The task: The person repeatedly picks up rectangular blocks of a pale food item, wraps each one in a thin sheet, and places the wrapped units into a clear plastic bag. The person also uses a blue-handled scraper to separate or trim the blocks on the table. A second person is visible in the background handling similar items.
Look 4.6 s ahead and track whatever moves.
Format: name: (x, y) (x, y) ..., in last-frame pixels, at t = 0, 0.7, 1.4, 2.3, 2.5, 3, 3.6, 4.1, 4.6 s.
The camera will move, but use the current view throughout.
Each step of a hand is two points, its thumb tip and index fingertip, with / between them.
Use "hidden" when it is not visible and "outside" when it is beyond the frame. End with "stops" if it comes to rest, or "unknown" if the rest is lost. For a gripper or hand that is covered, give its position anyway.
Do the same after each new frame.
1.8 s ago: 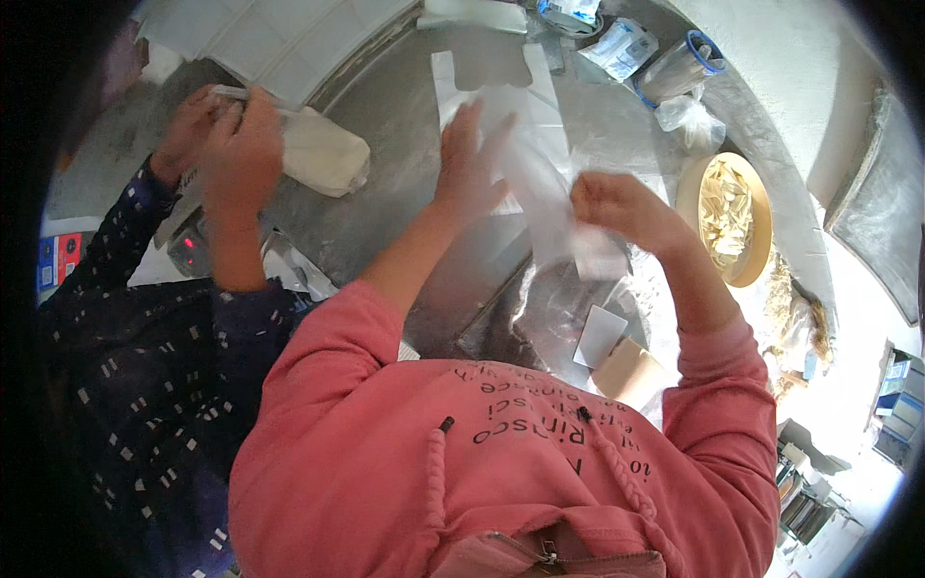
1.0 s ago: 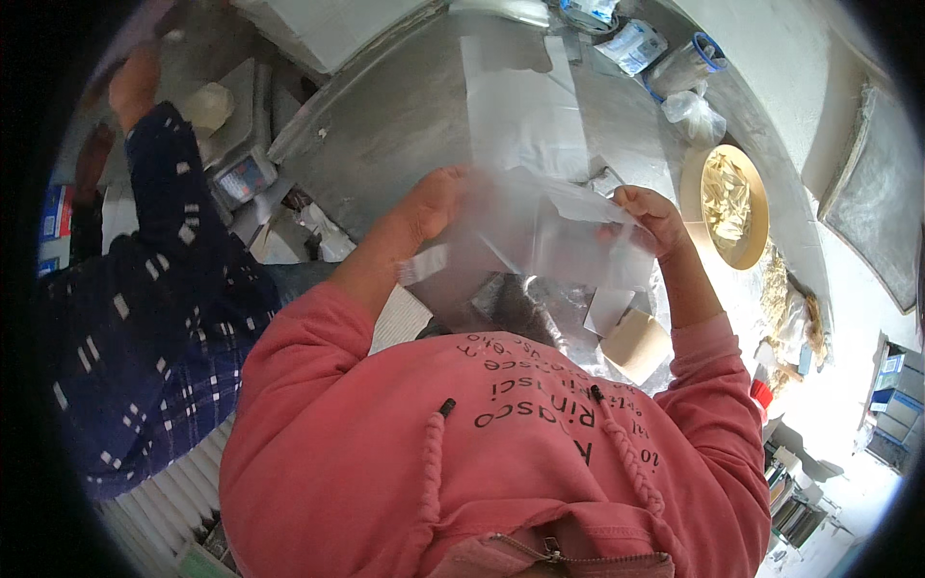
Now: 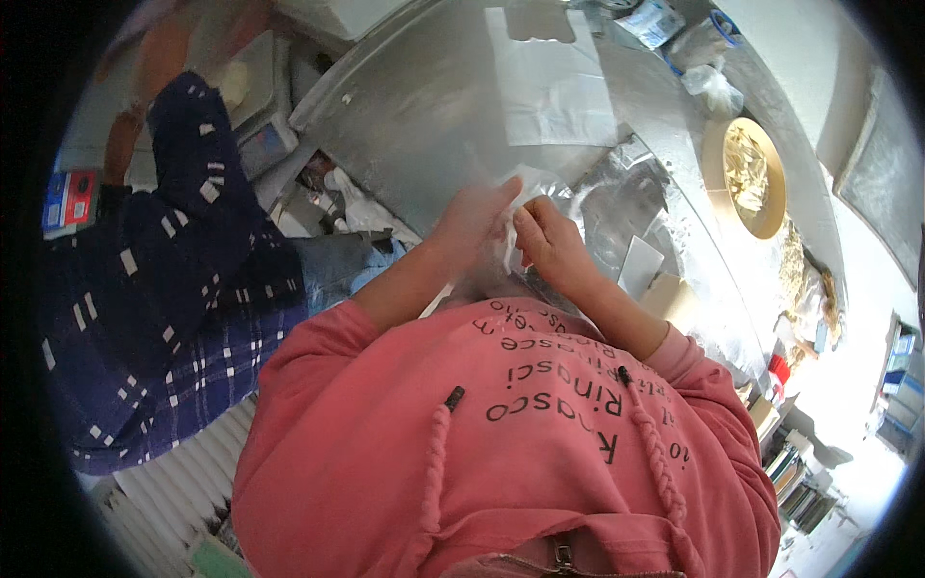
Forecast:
clear plastic bag: (515, 231) (514, 203) (507, 209) (523, 195) (517, 225) (450, 143) (423, 169) (425, 144) (439, 163)
left hand: (507, 186)/(504, 213) (503, 128)/(506, 166) (510, 160)/(514, 169) (487, 169)/(481, 152) (498, 174)/(514, 150) (386, 103)/(400, 97) (470, 212)/(484, 200) (457, 154)/(448, 149) (657, 311)/(643, 313)
right hand: (518, 214)/(524, 225) (561, 174)/(562, 184) (564, 173)/(565, 187) (575, 190)/(574, 198) (546, 219)/(547, 222) (499, 213)/(496, 204) (497, 221)/(508, 204) (536, 213)/(532, 180) (670, 291)/(664, 289)

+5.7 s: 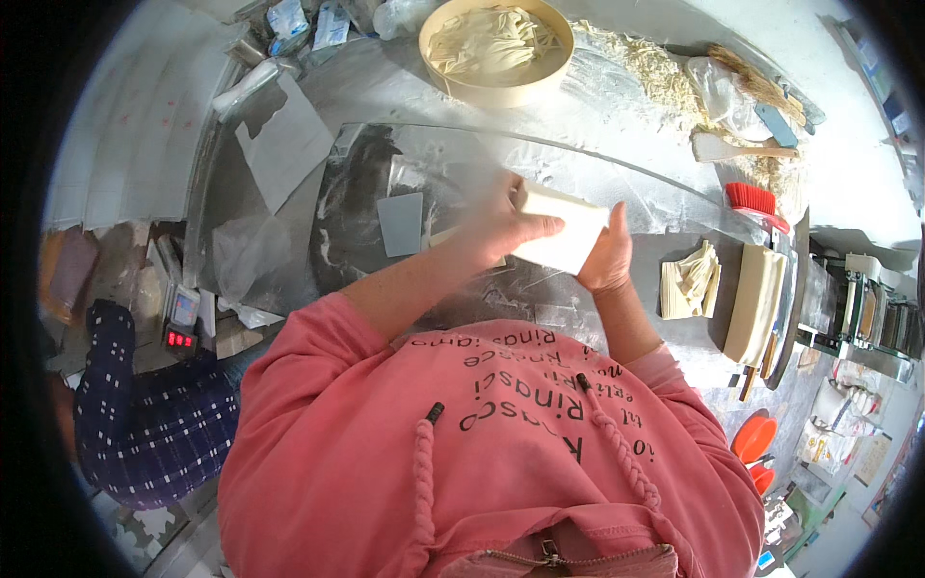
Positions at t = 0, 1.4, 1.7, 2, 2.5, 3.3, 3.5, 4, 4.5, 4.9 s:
thick stack of dough wrappers: (559, 228) (555, 153) (577, 142) (568, 180) (553, 159) (578, 157) (590, 147) (557, 217) (397, 256) (251, 274)
left hand: (554, 223)/(531, 195) (503, 129)/(547, 134) (522, 125)/(548, 126) (509, 91)/(561, 137) (480, 110)/(542, 117) (504, 130)/(554, 127) (519, 130)/(552, 130) (490, 121)/(553, 158) (380, 239)/(400, 224) (244, 239)/(236, 228)
right hand: (617, 204)/(557, 197) (562, 133)/(547, 131) (580, 119)/(571, 109) (542, 152)/(544, 136) (602, 160)/(565, 144) (555, 148)/(567, 140) (589, 115)/(575, 109) (531, 168)/(524, 148) (417, 223)/(406, 221) (247, 265)/(261, 249)

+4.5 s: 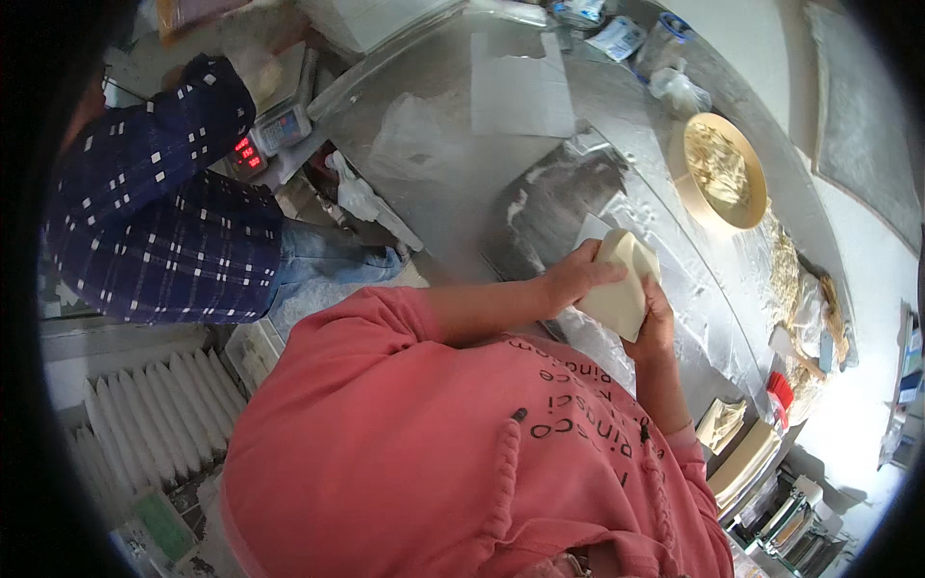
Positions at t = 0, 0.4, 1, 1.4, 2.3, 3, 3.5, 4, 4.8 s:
clear plastic bag: (419, 137) (420, 139) (402, 129) (393, 112) (434, 167) (428, 154) stops
thick stack of dough wrappers: (620, 285) (478, 186) (406, 165) (458, 131) (442, 154) stops
stack of dough wrappers: (633, 314) (633, 314) (633, 314) (633, 314) (633, 314) (633, 314) (633, 314) (622, 302) (601, 284)
thin stack of dough wrappers: hidden hidden hidden hidden (369, 121) (367, 124) (514, 85) (621, 293) hidden
left hand: (622, 265)/(623, 260) (434, 134)/(435, 118) (391, 101)/(404, 86) (361, 95)/(361, 80) (416, 119)/(428, 140) (370, 118)/(365, 119) (505, 93)/(499, 79) (601, 292)/(592, 286) (586, 278)/(587, 270)
right hand: (657, 277)/(625, 260) (484, 174)/(483, 167) (414, 135)/(395, 153) (452, 120)/(471, 120) (440, 137)/(440, 145) (532, 276)/(542, 271) (565, 292)/(562, 272) (641, 289)/(637, 290) (616, 288)/(633, 288)

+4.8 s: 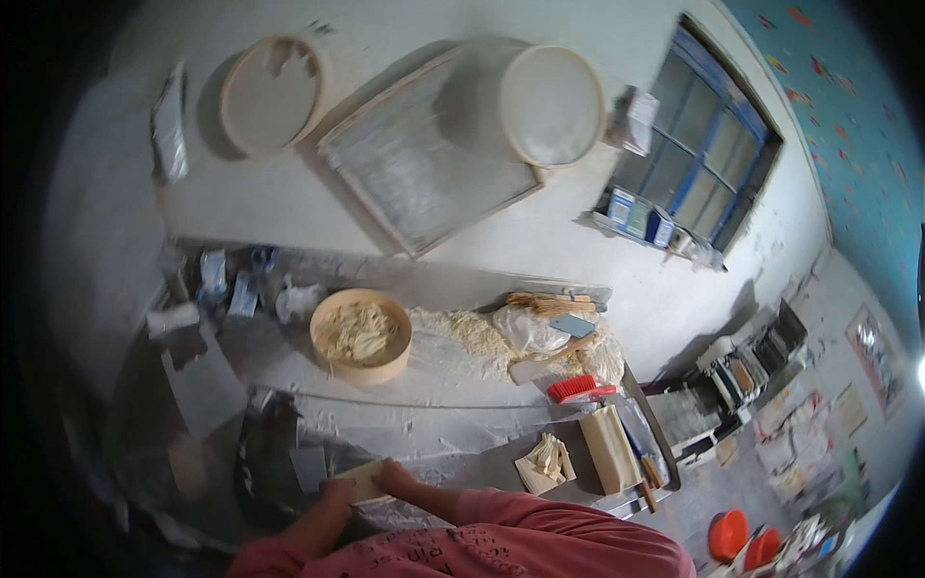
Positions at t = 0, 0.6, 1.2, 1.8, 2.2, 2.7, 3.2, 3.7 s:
stack of dough wrappers: (364, 483) (406, 461) (388, 433) (398, 415) (392, 407) (389, 418) (393, 428) (397, 411)
left hand: (355, 488)/(353, 482) (396, 455)/(375, 436) (353, 411)/(387, 402) (358, 405)/(383, 399) (362, 397)/(388, 401) (377, 401)/(400, 403) (387, 413)/(392, 415) (349, 403)/(380, 393)
right hand: (370, 476)/(386, 465) (427, 438)/(404, 442) (381, 413)/(386, 409) (385, 402)/(381, 398) (385, 392)/(382, 385) (402, 356)/(398, 348) (388, 403)/(400, 399) (371, 403)/(380, 396)

